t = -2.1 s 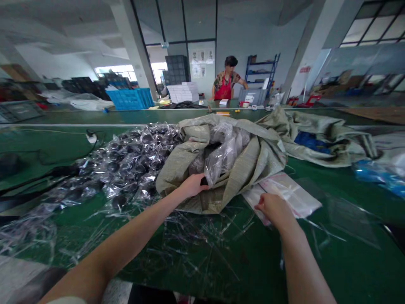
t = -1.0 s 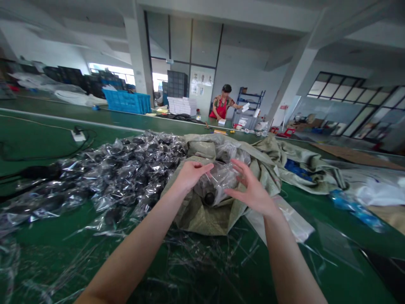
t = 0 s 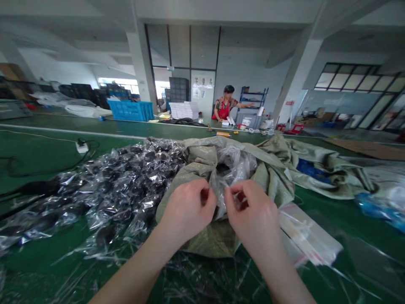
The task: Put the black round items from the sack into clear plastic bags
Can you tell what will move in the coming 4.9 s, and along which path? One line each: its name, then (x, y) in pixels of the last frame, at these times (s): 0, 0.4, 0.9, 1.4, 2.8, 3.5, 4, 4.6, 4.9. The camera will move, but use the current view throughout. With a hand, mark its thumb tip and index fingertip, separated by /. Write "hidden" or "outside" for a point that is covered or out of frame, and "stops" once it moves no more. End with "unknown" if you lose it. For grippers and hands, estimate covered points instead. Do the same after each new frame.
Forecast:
black round item: (212, 211) (212, 211) (218, 186) (208, 192) (219, 189) (219, 201) (220, 201) (219, 200) (217, 200)
small clear plastic bag: (220, 199) (203, 186) (203, 190) (203, 200) (218, 202) (219, 205) (223, 203) stops
left hand: (212, 192)/(207, 204) (190, 181)/(187, 190) (193, 182)/(189, 186) (199, 183)/(197, 191) (210, 186)/(210, 197) (214, 191)/(213, 202) (216, 193)/(215, 205) (214, 190)/(213, 202) (213, 188)/(213, 201)
right hand: (229, 192)/(232, 200) (218, 192)/(215, 199) (218, 196)/(215, 182) (212, 201)/(207, 183) (226, 188)/(224, 187) (228, 192)/(226, 191) (232, 186)/(234, 191) (228, 187)/(230, 192) (229, 186)/(230, 190)

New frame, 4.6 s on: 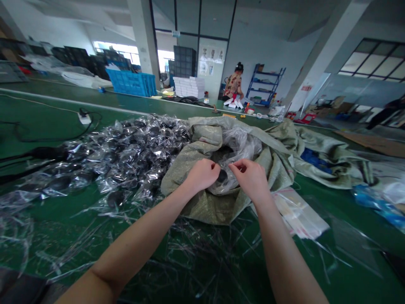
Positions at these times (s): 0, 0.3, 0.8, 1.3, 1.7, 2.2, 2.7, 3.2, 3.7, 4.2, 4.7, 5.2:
black round item: (221, 176) (220, 175) (219, 178) (219, 183) (217, 187) (200, 172) (204, 174) (214, 160) (215, 180) (217, 182) stops
small clear plastic bag: (223, 178) (223, 178) (224, 178) (222, 181) (219, 181) (207, 166) (209, 167) (214, 166) (217, 176) (217, 178) stops
left hand: (217, 166)/(216, 178) (217, 164)/(215, 176) (218, 167)/(215, 178) (219, 171)/(213, 176) (222, 170)/(221, 173) (205, 147)/(203, 154) (206, 147)/(204, 155) (204, 145)/(203, 156) (220, 161)/(222, 160) (216, 162)/(218, 163) (209, 155)/(211, 157) (217, 161)/(219, 163)
right hand: (232, 164)/(233, 169) (233, 163)/(233, 167) (233, 162)/(234, 166) (228, 168)/(228, 171) (228, 169)/(230, 172) (215, 175)/(222, 172) (221, 165)/(221, 168) (230, 159)/(229, 158) (224, 162)/(221, 161) (223, 166)/(218, 164) stops

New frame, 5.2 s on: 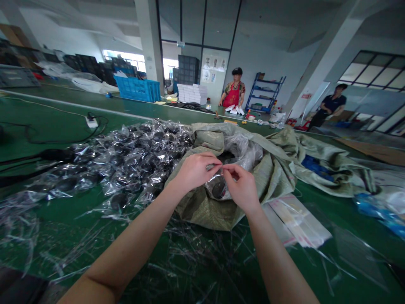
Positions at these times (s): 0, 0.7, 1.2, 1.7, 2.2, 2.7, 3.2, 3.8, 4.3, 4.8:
black round item: (218, 189) (233, 179) (237, 177) (226, 167) (230, 167) (230, 168) (229, 170) (230, 175) stops
small clear plastic bag: (217, 183) (234, 166) (240, 163) (234, 155) (233, 155) (230, 162) (229, 167) stops
left hand: (220, 166)/(221, 168) (182, 134)/(180, 136) (230, 172)/(230, 171) (223, 156)/(221, 161) (223, 157)/(221, 158) (221, 158)/(218, 161) (221, 157)/(219, 158) (220, 163)/(221, 160) (221, 164)/(224, 165) (219, 160)/(218, 162)
right hand: (225, 171)/(221, 170) (251, 159)/(249, 158) (261, 156)/(259, 155) (248, 158)/(248, 157) (244, 161)/(243, 162) (243, 162)/(244, 163) (244, 164)/(245, 165) (244, 167)/(243, 167) stops

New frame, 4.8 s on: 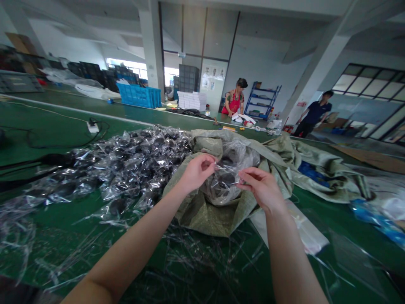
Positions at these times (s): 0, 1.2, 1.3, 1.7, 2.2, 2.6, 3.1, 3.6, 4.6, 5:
black round item: (227, 180) (233, 177) (233, 177) (233, 175) (230, 177) (231, 179) (234, 176) (236, 175) (231, 172) (232, 172)
small clear plastic bag: (226, 176) (232, 174) (232, 174) (232, 172) (229, 174) (229, 177) (234, 175) (236, 173) (232, 168) (232, 168)
left hand: (217, 165)/(216, 168) (223, 168)/(220, 167) (222, 169)/(220, 167) (223, 171)/(217, 166) (217, 163)/(216, 157) (220, 166)/(219, 166) (225, 169)/(221, 178) (228, 175)/(222, 183) (224, 168)/(219, 176) (225, 171)/(221, 180)
right hand: (240, 173)/(240, 173) (247, 170)/(246, 167) (247, 169)/(245, 167) (248, 169)/(246, 166) (244, 172)/(240, 170) (245, 173)/(241, 170) (248, 171)/(244, 169) (251, 171)/(247, 167) (246, 170)/(244, 173) (242, 168)/(241, 167)

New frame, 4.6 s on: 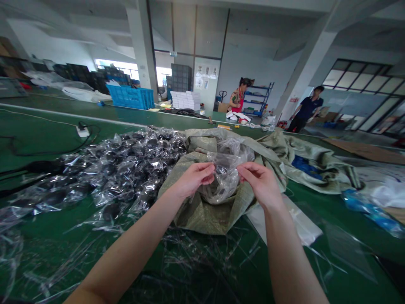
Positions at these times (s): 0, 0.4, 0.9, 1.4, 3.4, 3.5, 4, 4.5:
black round item: (223, 171) (225, 170) (228, 177) (173, 157) hidden hidden hidden hidden
small clear plastic bag: (225, 166) (224, 166) (226, 173) (174, 156) hidden hidden hidden hidden
left hand: (216, 166)/(212, 175) (218, 169)/(214, 179) (224, 178)/(219, 186) (181, 152)/(177, 143) (225, 156)/(220, 156) (224, 162)/(217, 161) (221, 181)/(217, 169) (220, 172)/(216, 164)
right hand: (238, 168)/(237, 170) (235, 166)/(234, 165) (236, 168)/(235, 173) (266, 197)/(264, 198) (257, 204)/(256, 208) (257, 205)/(256, 209) (261, 214)/(262, 213) (265, 222)/(263, 229)

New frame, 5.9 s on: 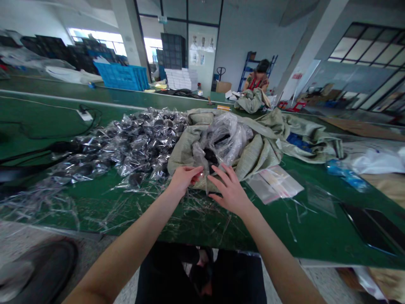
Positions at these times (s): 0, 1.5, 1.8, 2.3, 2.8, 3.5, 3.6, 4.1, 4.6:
black round item: (212, 158) (212, 158) (212, 158) (210, 156) (215, 163) (216, 168) (216, 168) (216, 169) (214, 166)
small clear plastic bag: (201, 182) (214, 188) (220, 181) (200, 173) (204, 169) (208, 173) (208, 174) (211, 176) (212, 174)
left hand: (204, 167)/(201, 174) (210, 177)/(207, 183) (213, 178)/(208, 190) (190, 163)/(188, 170) (195, 160)/(192, 165) (206, 160)/(203, 166) (206, 160)/(203, 166) (208, 160)/(206, 165) (205, 162)/(207, 169)
right hand: (213, 194)/(207, 178) (219, 172)/(218, 173) (227, 175)/(226, 174) (214, 166)/(211, 166) (217, 166)/(215, 161) (218, 174)/(219, 165) (217, 174)/(217, 164) (215, 173)/(213, 164) (212, 169)/(220, 152)

